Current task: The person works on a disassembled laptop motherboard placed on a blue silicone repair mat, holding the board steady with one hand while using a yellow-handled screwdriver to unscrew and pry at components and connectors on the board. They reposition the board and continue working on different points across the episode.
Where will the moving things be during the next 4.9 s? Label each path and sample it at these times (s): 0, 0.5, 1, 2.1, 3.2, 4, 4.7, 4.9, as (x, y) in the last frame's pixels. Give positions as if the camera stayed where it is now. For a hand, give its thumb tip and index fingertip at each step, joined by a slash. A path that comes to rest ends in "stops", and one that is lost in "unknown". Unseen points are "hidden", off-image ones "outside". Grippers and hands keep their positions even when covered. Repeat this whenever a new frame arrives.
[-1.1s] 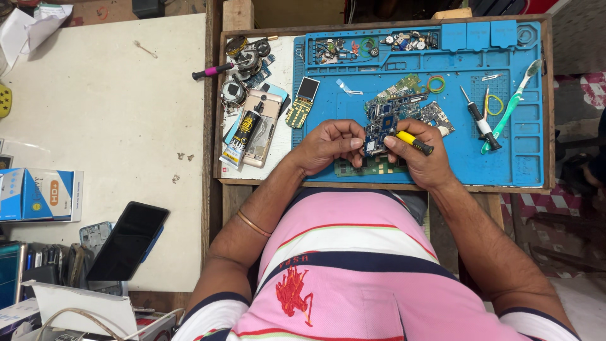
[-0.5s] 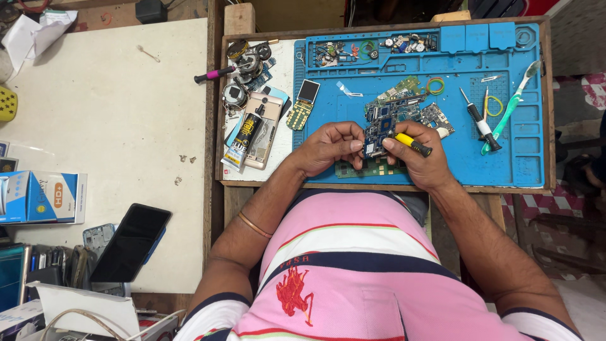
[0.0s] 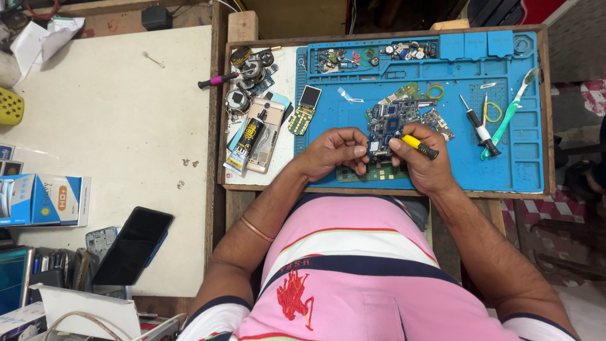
blue circuit board: (385, 131) (383, 130) (385, 131) (382, 135) (383, 135) (374, 140) stops
left hand: (362, 149)/(364, 151) (360, 148)/(364, 150) (362, 148)/(365, 151) (358, 150)/(362, 149) (359, 147)/(362, 150) (348, 129)/(355, 128) stops
right hand: (393, 142)/(393, 138) (391, 143)/(392, 141) (394, 144)/(397, 140) (389, 148)/(388, 143) (390, 148)/(388, 144) (385, 152)/(382, 149) stops

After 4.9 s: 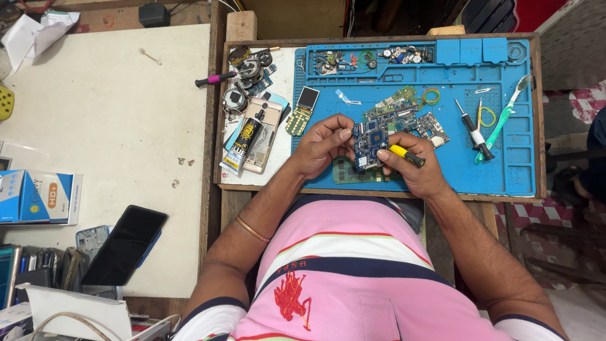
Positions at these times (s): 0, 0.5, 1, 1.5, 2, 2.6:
blue circuit board: (371, 143) (380, 135) stops
yellow and black screwdriver: (404, 154) (413, 150) stops
left hand: (346, 131)/(353, 133) (359, 147)/(363, 145) (359, 147)/(364, 148) (358, 147)/(362, 149) stops
right hand: (381, 154)/(378, 151) (390, 146)/(387, 143) (393, 143)/(392, 141) (392, 145)/(392, 143) (393, 144)/(392, 140) (389, 147)/(390, 146)

